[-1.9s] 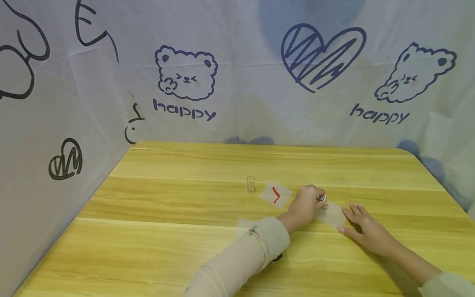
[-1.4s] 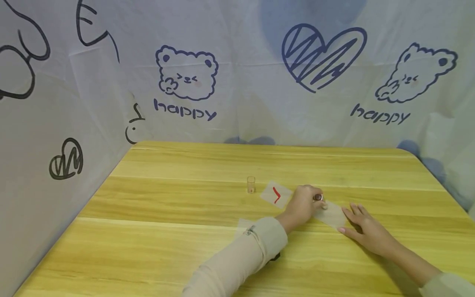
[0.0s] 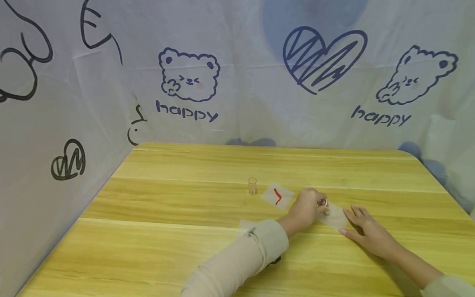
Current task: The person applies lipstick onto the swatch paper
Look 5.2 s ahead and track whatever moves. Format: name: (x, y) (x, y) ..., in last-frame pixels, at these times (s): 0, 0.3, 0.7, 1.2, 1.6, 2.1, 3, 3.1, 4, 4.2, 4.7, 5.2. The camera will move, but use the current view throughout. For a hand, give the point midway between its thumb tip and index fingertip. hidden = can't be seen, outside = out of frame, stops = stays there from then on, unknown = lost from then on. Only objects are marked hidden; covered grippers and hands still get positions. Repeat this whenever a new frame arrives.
red lipstick in a gold tube: (324, 205) (325, 205) (328, 206) (332, 209) (335, 211) hidden hidden hidden (348, 220) (348, 219) (345, 216) (334, 198)
left hand: (322, 208) (323, 207) (326, 208) (327, 210) (329, 211) (331, 214) (338, 219) (338, 219) (339, 221) (340, 220) (340, 216) (334, 197)

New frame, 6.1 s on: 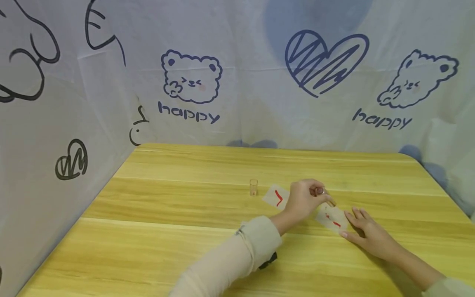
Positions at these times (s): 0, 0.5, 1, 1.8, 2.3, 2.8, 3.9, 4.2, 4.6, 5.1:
red lipstick in a gold tube: (327, 196) (313, 186) (299, 187) (286, 200) (274, 202) (272, 211) (275, 220) stops
left hand: (322, 190) (304, 182) (288, 183) (272, 192) (262, 197) (263, 206) (269, 220) (270, 222) (272, 229) (271, 225)
right hand: (336, 219) (337, 218) (336, 215) (334, 203) (308, 210) (283, 214) (273, 212) stops

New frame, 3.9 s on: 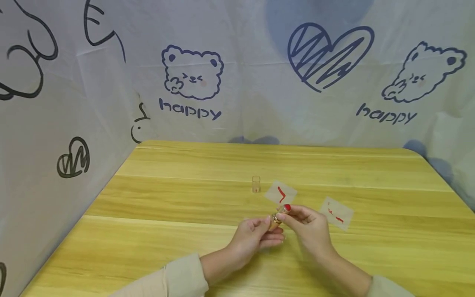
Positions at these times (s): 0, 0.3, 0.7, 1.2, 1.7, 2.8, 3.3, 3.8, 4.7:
left hand: (272, 217) (273, 220) (275, 226) (275, 222) (277, 223) (276, 219) (275, 221) stops

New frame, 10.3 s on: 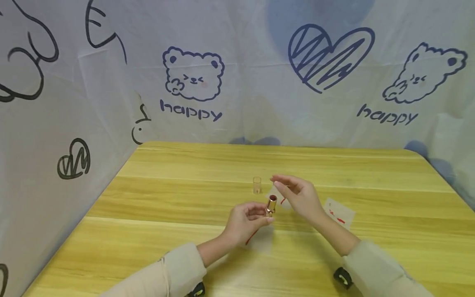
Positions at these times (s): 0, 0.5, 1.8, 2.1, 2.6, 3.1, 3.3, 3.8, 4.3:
clear lipstick cap: (257, 186) (257, 186) (257, 185) (258, 185) (262, 178) (273, 175) (277, 178) (284, 183) (287, 193)
right hand: (271, 179) (261, 174) (253, 185) (255, 185) (258, 179) (267, 177) (271, 180) (280, 184) (284, 194)

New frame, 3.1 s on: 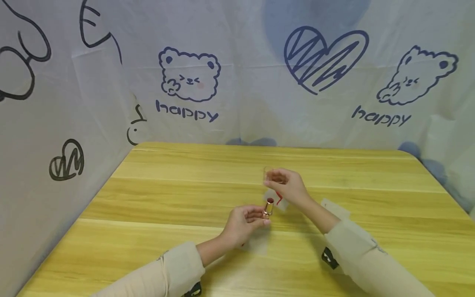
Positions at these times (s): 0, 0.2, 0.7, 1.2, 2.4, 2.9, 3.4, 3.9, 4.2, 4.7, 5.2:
red lipstick in a gold tube: (268, 210) (266, 210) (264, 208) (264, 207) (267, 211) (269, 210) (271, 210) (271, 209) (270, 209) (265, 200) (256, 189)
clear lipstick cap: (268, 176) (272, 179) (279, 184) (281, 193) (279, 192) (273, 194) (274, 197) (273, 199) (273, 199) (266, 188) (257, 179)
left hand: (265, 212) (265, 212) (262, 211) (262, 211) (264, 214) (266, 213) (267, 212) (268, 212) (268, 211) (262, 201) (256, 192)
right hand: (263, 177) (267, 180) (275, 185) (279, 195) (273, 188) (266, 190) (266, 192) (266, 194) (266, 194) (262, 184) (253, 177)

